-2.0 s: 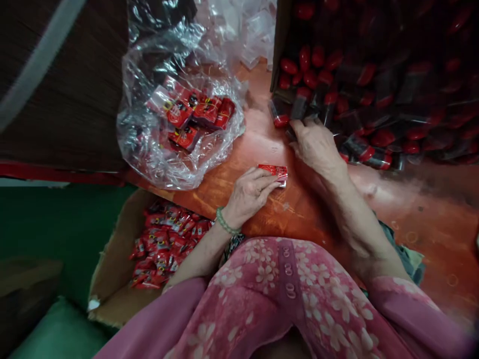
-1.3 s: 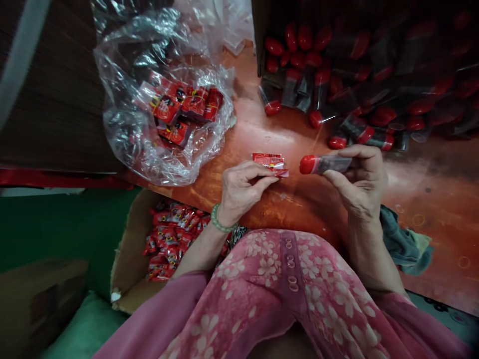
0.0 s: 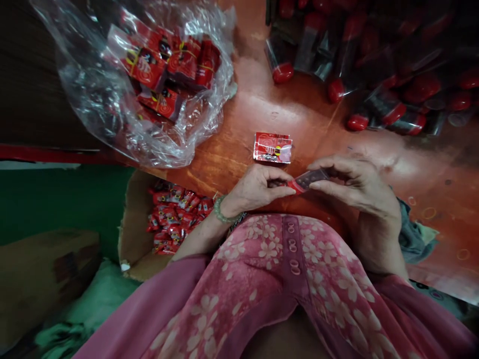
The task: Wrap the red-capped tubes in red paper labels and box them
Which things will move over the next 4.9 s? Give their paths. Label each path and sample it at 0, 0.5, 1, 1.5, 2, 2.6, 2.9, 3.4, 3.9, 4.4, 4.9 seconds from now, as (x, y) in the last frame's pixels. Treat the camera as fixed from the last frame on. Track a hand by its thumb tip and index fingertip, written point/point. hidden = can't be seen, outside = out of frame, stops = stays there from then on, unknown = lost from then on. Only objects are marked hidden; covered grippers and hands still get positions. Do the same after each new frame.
clear tube with red cap: (308, 179) (308, 180) (302, 188) (311, 168) (290, 165) (290, 162) (289, 159) (293, 152) (295, 151) (290, 153) (282, 152)
red printed sleeve label: (284, 184) (288, 188) (282, 191) (284, 166) (265, 143) (262, 143) (263, 137) (288, 121) (285, 128) (280, 138) (272, 136)
left hand: (298, 191)/(299, 189) (301, 189)/(302, 190) (297, 197)/(293, 200) (289, 189)/(288, 165) (281, 158)/(280, 159) (278, 148)/(276, 144) (280, 145)/(286, 142) (279, 150)/(291, 140) (286, 144)/(294, 148) (289, 154)/(299, 152) (281, 142)/(288, 140)
right hand: (309, 186)/(304, 175) (305, 186)/(301, 178) (302, 194)/(299, 185) (314, 175)/(320, 160) (285, 174)/(286, 165) (284, 173)/(286, 162) (284, 171)/(287, 162) (286, 163)/(289, 160) (285, 161)/(289, 157) (277, 169)/(281, 166) (278, 172)/(274, 157)

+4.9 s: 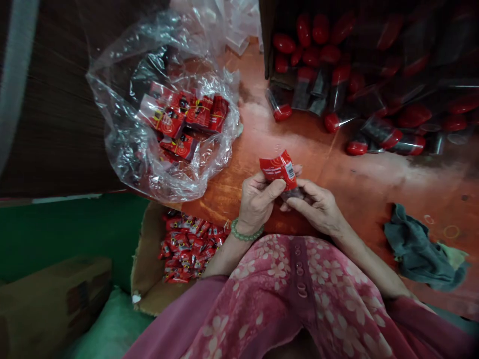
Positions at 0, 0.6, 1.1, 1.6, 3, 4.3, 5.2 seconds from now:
clear tube with red cap: (289, 185) (297, 195) (277, 210) hidden hidden hidden hidden
red printed sleeve label: (279, 172) (294, 190) (275, 207) hidden hidden hidden hidden
clear tube with red cap: hidden hidden hidden hidden (337, 136) (314, 201) (321, 211)
red printed sleeve label: (270, 176) (270, 176) (270, 176) (270, 176) (280, 173) (281, 204) (294, 214)
left hand: (288, 180)/(294, 173) (305, 208)/(309, 196) (287, 222)/(291, 212) (177, 255)/(163, 244) (288, 176)/(282, 180) (299, 205)/(293, 204) (313, 216)/(306, 210)
right hand: (287, 204)/(282, 188) (298, 217)/(308, 198) (282, 236)/(281, 214) (296, 189)/(289, 182) (334, 146)/(329, 131) (308, 212)/(289, 202) (310, 221)/(303, 209)

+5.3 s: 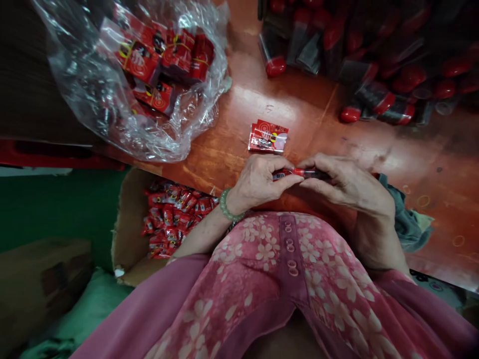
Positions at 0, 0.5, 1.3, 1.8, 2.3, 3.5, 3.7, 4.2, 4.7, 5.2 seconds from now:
clear tube with red cap: (311, 174) (317, 173) (316, 162) (307, 147) (306, 148) (307, 141) (308, 140) (310, 139) (310, 135) (317, 136)
red printed sleeve label: (284, 174) (285, 170) (288, 158) (277, 137) (275, 142) (274, 130) (277, 131) (283, 128) (284, 125) (291, 117)
left hand: (302, 176)/(296, 176) (311, 179)/(302, 177) (300, 171)/(299, 164) (300, 134)/(300, 133) (304, 134)/(304, 135) (303, 125)/(301, 127) (306, 132)/(306, 129) (313, 123)/(307, 129) (311, 116)/(307, 119) (322, 118)/(316, 127)
right hand: (300, 183)/(296, 176) (305, 185)/(299, 177) (311, 165)/(307, 156) (289, 158)/(297, 140) (295, 162)/(294, 146) (292, 156)/(298, 136) (295, 156)/(300, 138) (293, 156)/(306, 127) (295, 155)/(305, 127) (298, 153)/(315, 127)

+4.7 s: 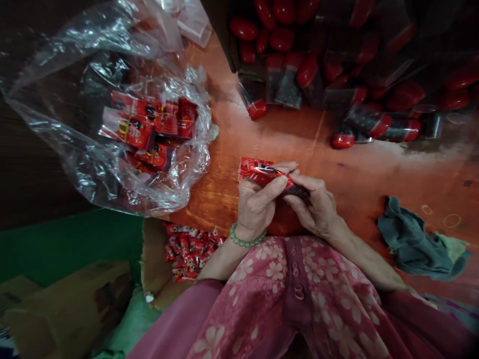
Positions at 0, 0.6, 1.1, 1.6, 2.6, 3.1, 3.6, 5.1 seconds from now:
clear tube with red cap: (295, 187) (304, 183) (303, 179) (311, 176) (314, 171) (316, 178) (324, 172) (333, 180)
red printed sleeve label: (269, 176) (277, 163) (280, 158) (294, 146) (295, 148) (293, 156) (301, 149) (311, 159)
left hand: (289, 178)/(290, 172) (303, 175)/(302, 174) (300, 171)/(300, 176) (301, 172)/(301, 187) (312, 166)/(307, 175) (322, 168)/(314, 166) (328, 165)/(318, 166) (342, 174)/(324, 167)
right hand: (286, 202)/(289, 180) (289, 196)/(303, 170) (296, 192)/(299, 169) (312, 179)/(311, 165) (308, 178)/(311, 165) (302, 188)/(310, 167) (312, 182)/(316, 163) (317, 185)/(321, 150)

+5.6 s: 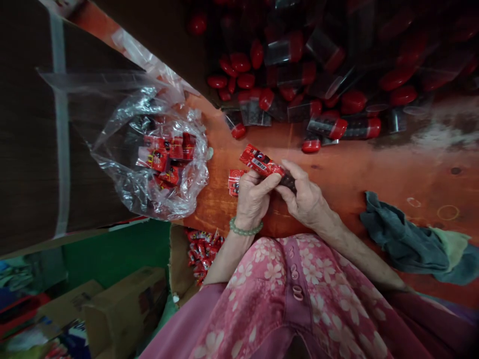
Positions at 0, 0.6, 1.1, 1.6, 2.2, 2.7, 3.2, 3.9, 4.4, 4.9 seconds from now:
clear tube with red cap: (287, 181) (286, 177) (293, 176) (293, 172) (288, 174) stops
left hand: (282, 173)/(277, 171) (284, 176)/(283, 173) (280, 169)/(276, 168) (279, 167)/(279, 165) (281, 169)/(285, 170) (280, 173)/(279, 175) (273, 169)/(275, 171) (279, 169)/(277, 170) (278, 166)/(279, 172) (274, 167)/(281, 173)
right hand: (279, 189)/(277, 162) (283, 180)/(282, 159) (281, 183)/(285, 168) (284, 177)/(285, 162) (282, 178)/(282, 164) (280, 185)/(279, 155) (278, 183)/(277, 163) (279, 183)/(280, 164) (280, 183)/(280, 159) unknown

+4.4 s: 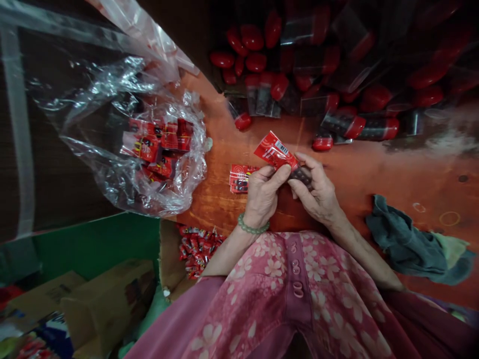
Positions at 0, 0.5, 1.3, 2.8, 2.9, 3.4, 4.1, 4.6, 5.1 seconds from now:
clear tube with red cap: (299, 175) (299, 175) (300, 179) (295, 184) (294, 184) (293, 183) (286, 185) (274, 184) (263, 182)
red printed sleeve label: (276, 153) (278, 153) (275, 160) (278, 172) (277, 173) (274, 170) (277, 181) (273, 185) (262, 182)
left hand: (295, 165)/(290, 171) (290, 167)/(292, 172) (295, 177)/(294, 179) (291, 190)/(294, 180) (285, 188)/(289, 181) (283, 186)/(290, 192) (287, 191)/(295, 189) (273, 193)/(274, 184) (262, 191)/(252, 156)

